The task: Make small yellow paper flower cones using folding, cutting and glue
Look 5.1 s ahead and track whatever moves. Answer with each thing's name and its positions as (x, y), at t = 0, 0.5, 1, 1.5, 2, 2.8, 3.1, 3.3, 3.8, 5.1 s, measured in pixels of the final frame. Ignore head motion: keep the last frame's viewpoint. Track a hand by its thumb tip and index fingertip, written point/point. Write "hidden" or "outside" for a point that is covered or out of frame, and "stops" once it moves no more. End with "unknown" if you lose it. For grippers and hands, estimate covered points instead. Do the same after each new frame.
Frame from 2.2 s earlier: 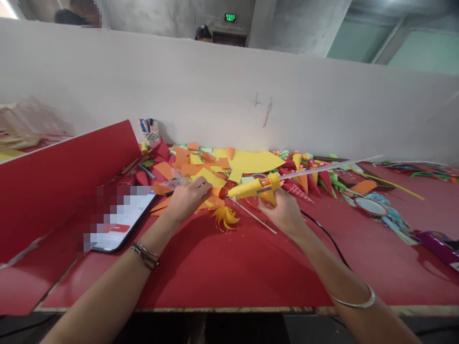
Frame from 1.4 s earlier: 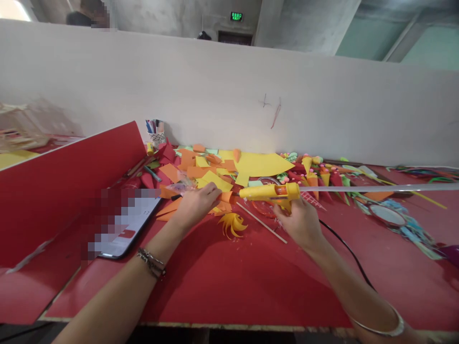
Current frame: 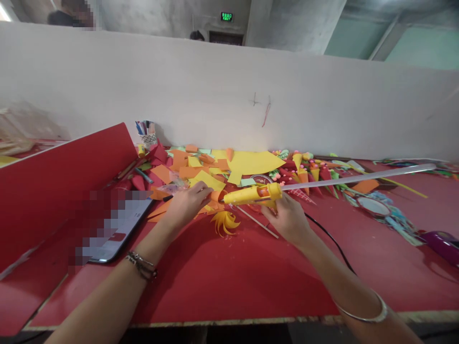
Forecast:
yellow hot glue gun: (260, 195) (263, 192) (260, 195) (264, 191) (286, 177) (334, 208) stops
orange paper cone: (214, 195) (214, 194) (215, 198) (214, 196) (213, 192) (209, 189) (207, 187) (204, 187) (203, 189) (218, 220)
yellow fringed paper flower: (224, 222) (224, 222) (224, 222) (224, 222) (224, 222) (224, 222) (224, 222) (224, 222) (224, 221) (255, 197)
left hand: (208, 197)/(210, 193) (209, 197)/(210, 193) (209, 199)/(212, 196) (208, 197)/(210, 195) (205, 196)/(205, 194) (210, 194)/(203, 198) (206, 193)/(202, 197) (206, 193)/(201, 197) (203, 194)/(202, 195) (208, 225)/(219, 214)
right hand: (265, 202)/(262, 193) (269, 199)/(266, 191) (263, 203)/(261, 192) (269, 199)/(266, 189) (275, 188)/(284, 178) (328, 217)/(326, 213) unknown

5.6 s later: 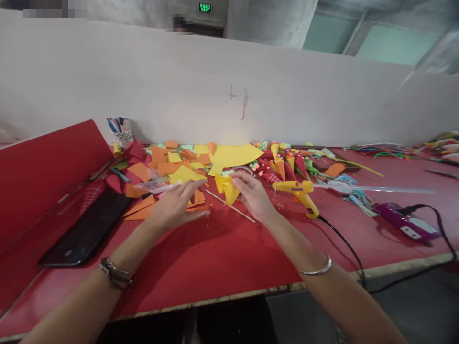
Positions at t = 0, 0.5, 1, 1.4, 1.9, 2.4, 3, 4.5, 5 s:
yellow fringed paper flower: (228, 188) (215, 203) (214, 198) (214, 195) (217, 193) (219, 194) (218, 197) (217, 197) (217, 204)
left hand: (207, 210)/(206, 182) (217, 221)/(213, 182) (216, 207)/(216, 185) (213, 203)/(213, 190) (211, 199)/(208, 204) (213, 202)/(216, 191) (216, 208)/(216, 186) (213, 203)/(211, 192) (217, 217)/(217, 197)
right hand: (234, 180)/(229, 178) (217, 194)/(214, 190) (218, 195)/(215, 187) (219, 196)/(214, 184) (215, 204)/(212, 182) (215, 202)/(212, 188) (222, 193)/(216, 187) (221, 197)/(213, 187) (220, 196)/(215, 199)

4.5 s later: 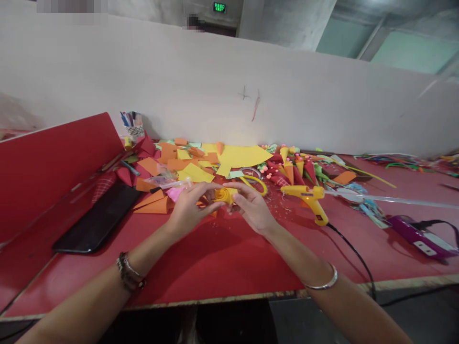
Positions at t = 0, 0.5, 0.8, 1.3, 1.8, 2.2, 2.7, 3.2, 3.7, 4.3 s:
left hand: (224, 202)/(222, 190) (228, 216)/(229, 196) (226, 211)/(227, 198) (224, 204)/(223, 192) (224, 204)/(227, 193) (221, 209)/(226, 200) (226, 213)/(230, 194) (227, 214)/(231, 196) (224, 206)/(227, 198) (223, 197)/(220, 193)
right hand: (232, 196)/(225, 185) (231, 195)/(226, 197) (231, 195)/(225, 194) (228, 200)/(223, 191) (232, 196)/(227, 189) (230, 197)/(226, 193) (232, 194)/(229, 191) (229, 195)/(227, 195) (229, 195)/(227, 193) (227, 198)/(225, 190)

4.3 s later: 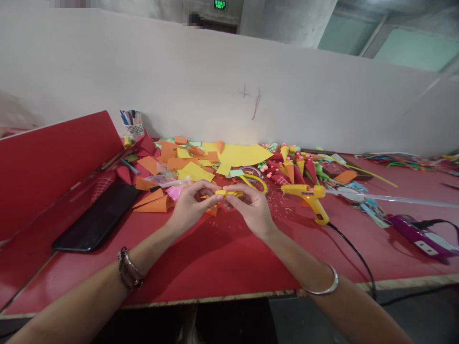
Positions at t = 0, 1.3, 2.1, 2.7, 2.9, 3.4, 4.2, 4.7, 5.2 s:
orange paper cone: (211, 211) (211, 211) (211, 211) (207, 206) (204, 199) (211, 201) stops
left hand: (222, 196)/(220, 192) (221, 197)/(222, 196) (218, 194)/(222, 193) (211, 211)/(212, 206) (211, 205)/(209, 198) (216, 208)/(214, 199) stops
right hand: (227, 197)/(225, 189) (227, 202)/(220, 196) (228, 200)/(222, 196) (233, 192)/(230, 187) (234, 190)/(231, 185) (227, 196)/(224, 191) (228, 196)/(228, 195) (227, 196)/(225, 195) (226, 200)/(225, 200)

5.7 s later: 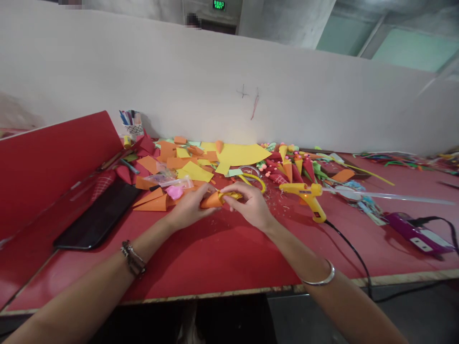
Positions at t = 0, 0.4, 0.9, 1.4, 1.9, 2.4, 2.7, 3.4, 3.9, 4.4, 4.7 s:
orange paper cone: (211, 201) (212, 202) (211, 201) (213, 200) (212, 199) (212, 199) (210, 202) (210, 204) (207, 204) (208, 210) (208, 206)
yellow fringed paper flower: (229, 195) (231, 196) (230, 197) (231, 199) (230, 199) (230, 200) (229, 202) (226, 205) (221, 201) (219, 204) (219, 200)
left hand: (218, 207)/(216, 198) (218, 207)/(215, 197) (218, 207)/(216, 197) (219, 207)/(214, 202) (219, 206)/(217, 199) (218, 205)/(216, 199) (215, 207)/(216, 202) (214, 207)/(216, 206) (215, 211)/(218, 209) (213, 219)/(212, 218) (220, 213)/(221, 210)
right hand: (225, 197)/(221, 193) (225, 196)/(223, 192) (225, 197)/(220, 196) (223, 201)/(220, 202) (225, 202)/(221, 197) (224, 201)/(220, 197) (223, 204)/(219, 202) (222, 208)/(216, 204) (225, 203)/(218, 195) (225, 199)/(216, 196) (225, 197)/(220, 192)

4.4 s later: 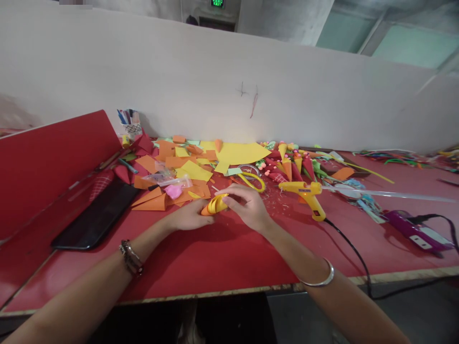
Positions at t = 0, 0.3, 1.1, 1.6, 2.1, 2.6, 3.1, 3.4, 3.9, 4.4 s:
orange paper cone: (207, 209) (207, 205) (206, 203) (206, 204) (205, 205) (206, 205) (207, 201) (206, 201) (204, 200) (212, 196)
yellow fringed paper flower: (218, 204) (218, 200) (218, 197) (217, 199) (215, 201) (215, 203) (216, 199) (217, 198) (213, 198) (222, 192)
left hand: (211, 219)/(211, 218) (219, 212)/(220, 209) (218, 212)/(218, 212) (215, 214)/(216, 213) (215, 217)/(213, 214) (210, 213)/(217, 210) (212, 207)/(210, 209) (214, 206)/(212, 209) (216, 207)/(214, 208) (216, 201)/(212, 204)
right hand: (223, 198)/(214, 195) (224, 196)/(219, 192) (222, 198)/(218, 190) (219, 202)/(216, 193) (224, 200)/(217, 196) (223, 198)/(222, 201) (224, 195)/(224, 197) (223, 196)/(225, 184) (222, 199)/(221, 202) (231, 188)/(232, 190)

